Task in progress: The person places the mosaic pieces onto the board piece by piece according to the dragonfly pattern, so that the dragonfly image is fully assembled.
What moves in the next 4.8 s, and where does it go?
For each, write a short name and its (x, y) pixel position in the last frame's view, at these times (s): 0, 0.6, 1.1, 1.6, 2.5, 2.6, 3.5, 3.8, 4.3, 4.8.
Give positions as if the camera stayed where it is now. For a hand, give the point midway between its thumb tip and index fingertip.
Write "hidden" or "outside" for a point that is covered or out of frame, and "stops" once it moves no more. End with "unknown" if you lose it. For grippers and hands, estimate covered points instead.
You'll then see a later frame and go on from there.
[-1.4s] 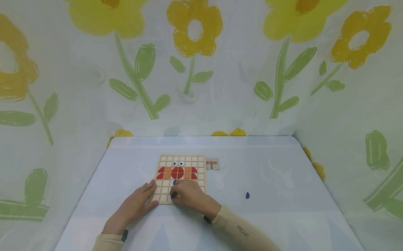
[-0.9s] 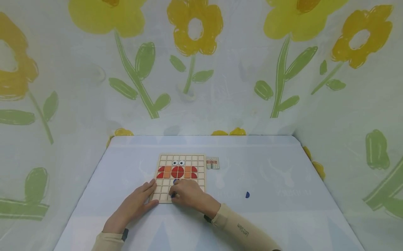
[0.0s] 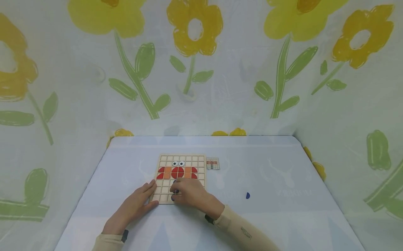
blue semicircle mosaic piece: (248, 195) (248, 195) (248, 195) (248, 195) (248, 195) (248, 194) (241, 188) (231, 187) (216, 188) (193, 190)
right hand: (170, 196) (199, 183) (230, 180) (248, 181) (248, 198) (247, 198) (240, 192) (230, 190) (214, 191) (189, 193)

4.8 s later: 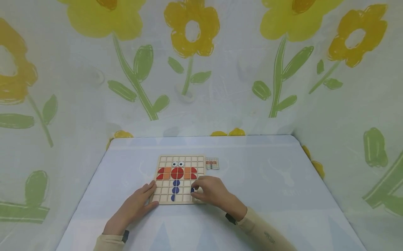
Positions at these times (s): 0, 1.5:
blue semicircle mosaic piece: (193, 190) (177, 195)
right hand: (189, 193) (174, 199)

